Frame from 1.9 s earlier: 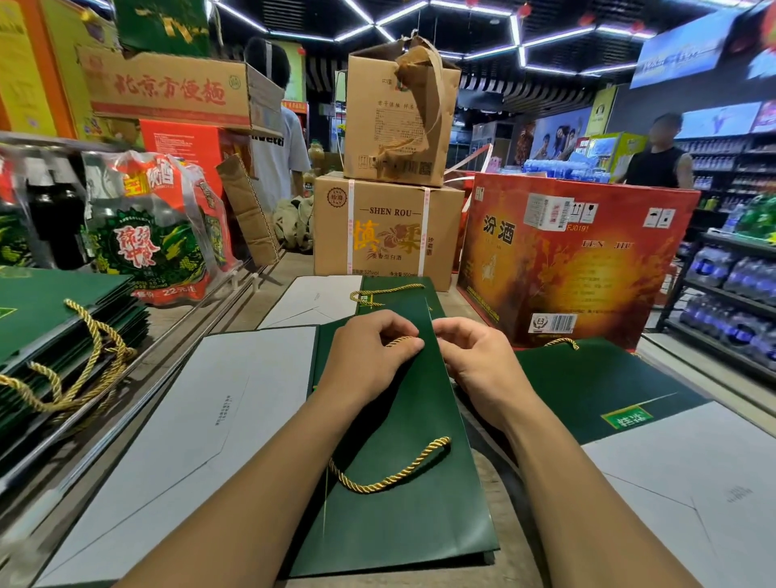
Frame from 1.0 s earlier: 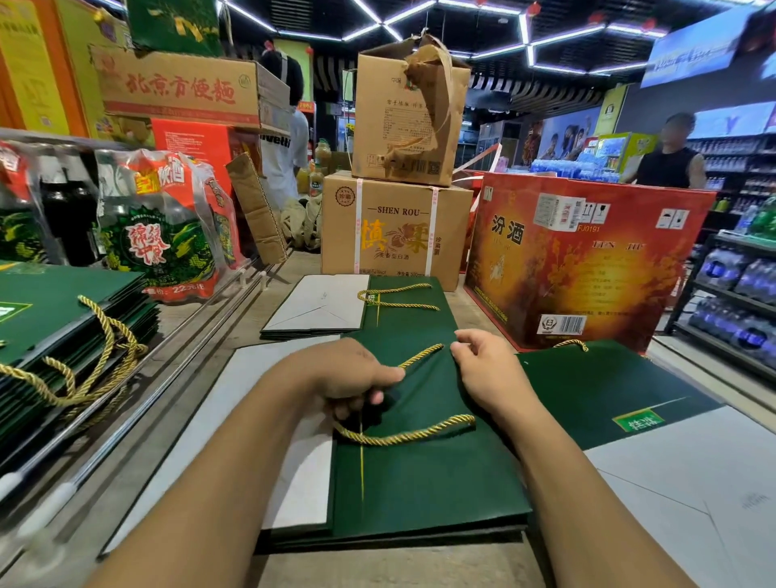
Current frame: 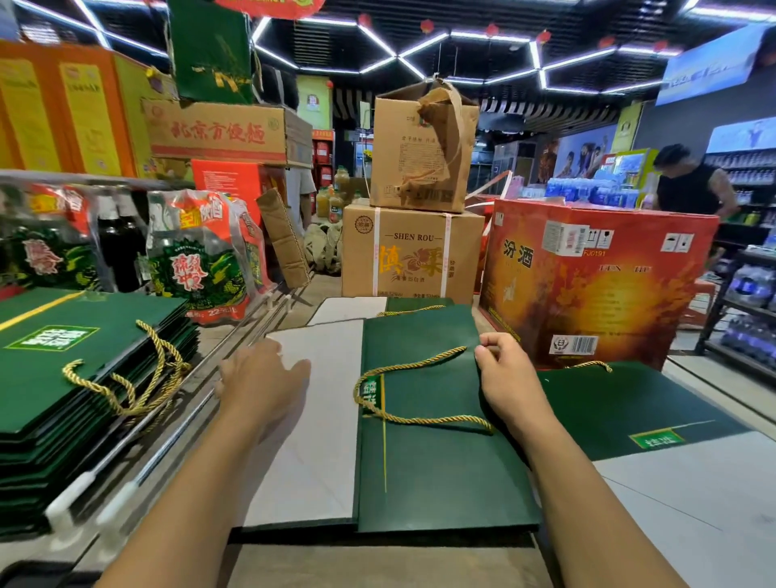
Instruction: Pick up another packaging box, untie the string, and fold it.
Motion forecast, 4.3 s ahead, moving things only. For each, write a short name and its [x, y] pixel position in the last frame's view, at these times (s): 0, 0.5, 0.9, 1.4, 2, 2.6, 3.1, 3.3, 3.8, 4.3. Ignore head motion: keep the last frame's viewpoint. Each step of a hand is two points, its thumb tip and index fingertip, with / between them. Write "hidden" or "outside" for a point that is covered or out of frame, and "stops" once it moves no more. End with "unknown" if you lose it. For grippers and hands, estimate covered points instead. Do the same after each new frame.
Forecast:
green paper gift bag with gold rope handles: [364, 412] [363, 388] [365, 313] [363, 421] [343, 461] [353, 452] [355, 459] stops
left hand: [308, 358]/[278, 353] [258, 336]/[241, 320] [199, 296]/[211, 290] [210, 409]/[205, 429] [306, 480]/[268, 442] [411, 384]/[402, 386] [412, 370]/[420, 366] [432, 390]/[441, 388] [415, 361]/[426, 368] [427, 353]/[428, 344]
right hand: [480, 345]/[471, 342] [484, 332]/[474, 334] [523, 297]/[517, 284] [521, 374]/[500, 405] [434, 495]/[447, 448] [443, 400]/[445, 415] [433, 369]/[425, 394] [433, 373]/[428, 385] [426, 373]/[420, 390] [423, 374]/[422, 388]

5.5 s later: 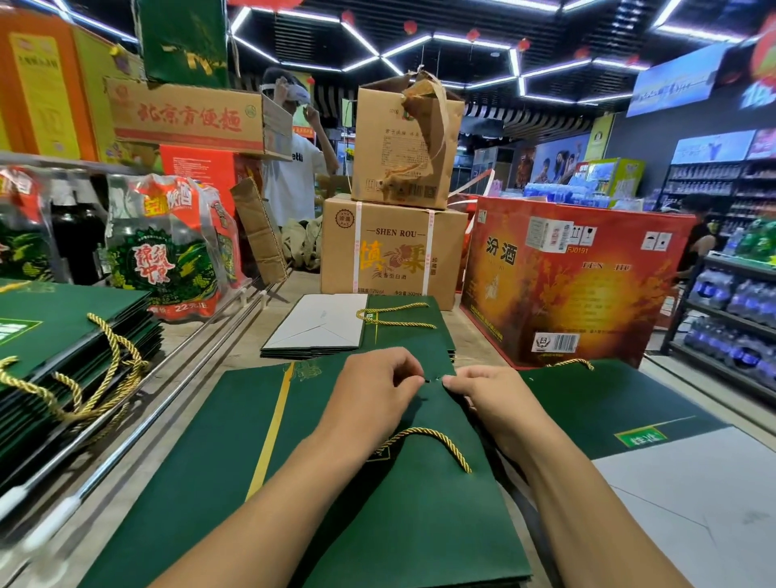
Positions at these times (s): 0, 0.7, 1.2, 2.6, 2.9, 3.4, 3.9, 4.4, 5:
green paper gift bag with gold rope handles: [330, 461] [334, 456] [334, 454] [342, 446] [341, 449] [357, 441] [356, 433] [340, 455] [332, 459]
left hand: [421, 373]/[426, 374] [434, 353]/[434, 355] [434, 354]/[435, 356] [437, 341]/[435, 346] [428, 343]/[424, 352] [414, 373]/[388, 394] [370, 356]/[365, 367] [334, 435]/[302, 399] [316, 436]/[275, 431]
right hand: [442, 386]/[440, 396] [440, 373]/[440, 389] [442, 373]/[439, 383] [438, 359]/[441, 357] [449, 358]/[443, 353] [461, 363]/[458, 384] [462, 358]/[463, 385] [388, 421]/[406, 387] [394, 445]/[422, 412]

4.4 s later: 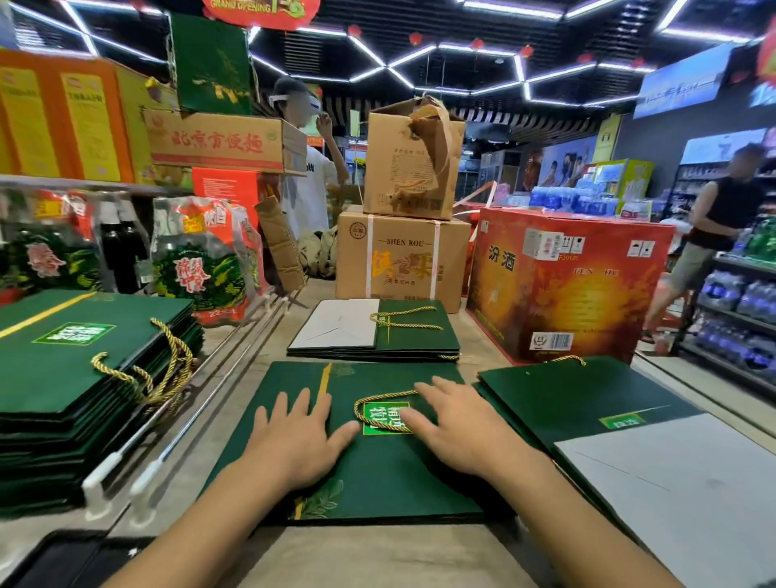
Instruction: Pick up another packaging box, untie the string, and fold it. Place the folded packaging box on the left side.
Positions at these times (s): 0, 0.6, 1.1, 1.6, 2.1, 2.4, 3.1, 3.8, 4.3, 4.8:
green paper gift bag with gold rope handles: [361, 434] [357, 432] [361, 441] [365, 411] [379, 312] [379, 295] [380, 319] stops
green paper gift bag with gold rope handles: [645, 440] [645, 440] [645, 440] [645, 440] [645, 440] [645, 440] [645, 440] [645, 440] [631, 447] [623, 431]
left hand: [356, 419]/[326, 390] [342, 418]/[305, 416] [303, 485]/[228, 448] [284, 470]/[238, 441] [302, 346]/[273, 323] [317, 322]/[292, 308] [321, 327]/[306, 325] [540, 394]/[493, 391] [598, 450]/[534, 448] [576, 433]/[543, 401]
right hand: [401, 406]/[416, 379] [407, 425]/[430, 400] [460, 483]/[497, 480] [480, 468]/[499, 436] [458, 354]/[480, 333] [441, 327]/[463, 311] [434, 328]/[458, 325] [602, 389]/[624, 381] [703, 447]/[748, 456] [722, 425]/[765, 436]

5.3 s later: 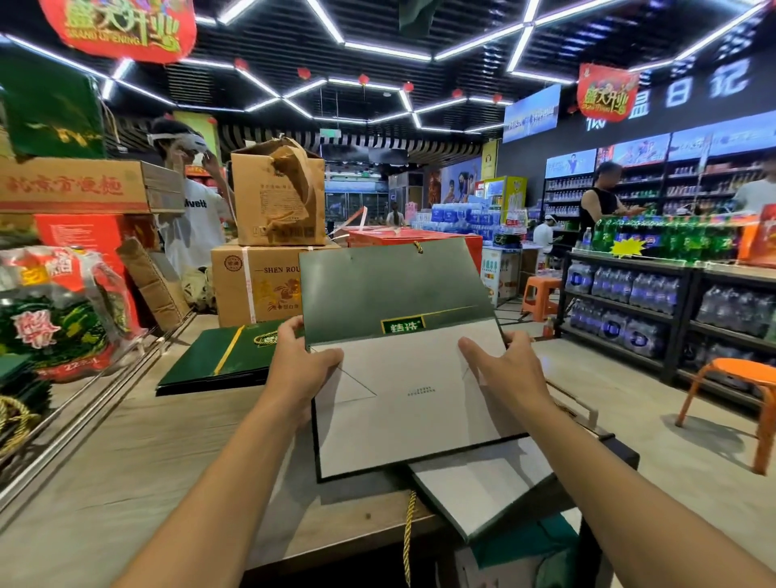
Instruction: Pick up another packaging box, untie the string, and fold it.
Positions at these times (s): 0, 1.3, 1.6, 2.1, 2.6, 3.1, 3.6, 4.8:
green paper gift bag with gold rope handles: [407, 349] [241, 398] [221, 424] [193, 442] [197, 454] [192, 456] [191, 461] [190, 462]
left hand: [342, 355]/[310, 319] [271, 458]/[252, 377] [206, 462]/[238, 405] [150, 507]/[204, 452] [195, 477]/[204, 479] [278, 383]/[283, 398] [273, 392]/[278, 408] [277, 391]/[278, 371]
right hand: [464, 340]/[496, 336] [268, 390]/[289, 383] [264, 409]/[265, 402] [309, 386]/[304, 397] [316, 351]/[308, 355] [257, 415]/[249, 430] [291, 372]/[283, 378] [271, 379]/[262, 392]

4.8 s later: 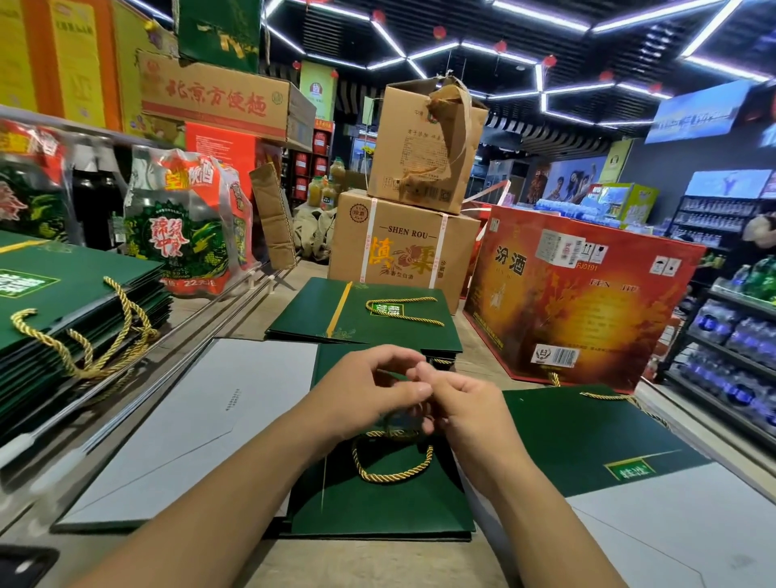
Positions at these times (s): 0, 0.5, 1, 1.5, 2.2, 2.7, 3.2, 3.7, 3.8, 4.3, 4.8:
green paper gift bag with gold rope handles: [297, 434] [299, 433] [300, 432] [298, 441] [301, 441] [306, 436] [308, 439] [304, 443] [301, 442] [337, 425] [325, 430]
left hand: [429, 388]/[431, 362] [387, 361]/[396, 364] [391, 377]/[394, 378] [398, 333]/[403, 339] [415, 347]/[414, 349] [421, 350]/[418, 350] [414, 343]/[415, 344] [402, 342]/[405, 349] [406, 346]/[404, 350] [369, 343]/[355, 367] [364, 336]/[350, 357]
right hand: [418, 369]/[403, 381] [456, 362]/[442, 368] [419, 370]/[417, 379] [418, 368]/[416, 375] [421, 365]/[422, 377] [426, 357]/[418, 359] [414, 355]/[407, 339] [419, 355]/[417, 382] [421, 369]/[413, 386] [451, 354]/[451, 376] [458, 353]/[446, 356]

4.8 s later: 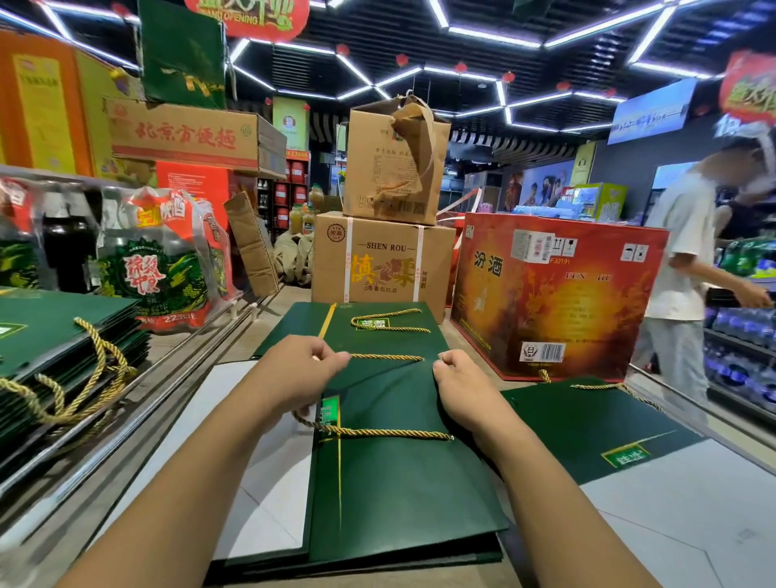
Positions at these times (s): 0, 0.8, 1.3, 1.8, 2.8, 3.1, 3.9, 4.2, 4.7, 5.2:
green paper gift bag with gold rope handles: [315, 451] [338, 406] [354, 301] [337, 453] [317, 479] [313, 484] stops
left hand: [346, 350]/[333, 373] [221, 370]/[194, 362] [57, 219]/[150, 303] [191, 396]/[181, 418] [371, 385]/[359, 396] [396, 385]/[399, 415] [392, 365]/[406, 395] [396, 392]/[401, 381] [404, 394]/[404, 396] [381, 393]/[388, 400]
right hand: [443, 358]/[432, 363] [473, 334]/[478, 328] [537, 302]/[525, 288] [525, 396]/[486, 426] [432, 421]/[439, 427] [399, 405]/[399, 416] [396, 396]/[390, 410] [390, 410]/[382, 426] [412, 386]/[405, 381] [462, 387]/[446, 383]

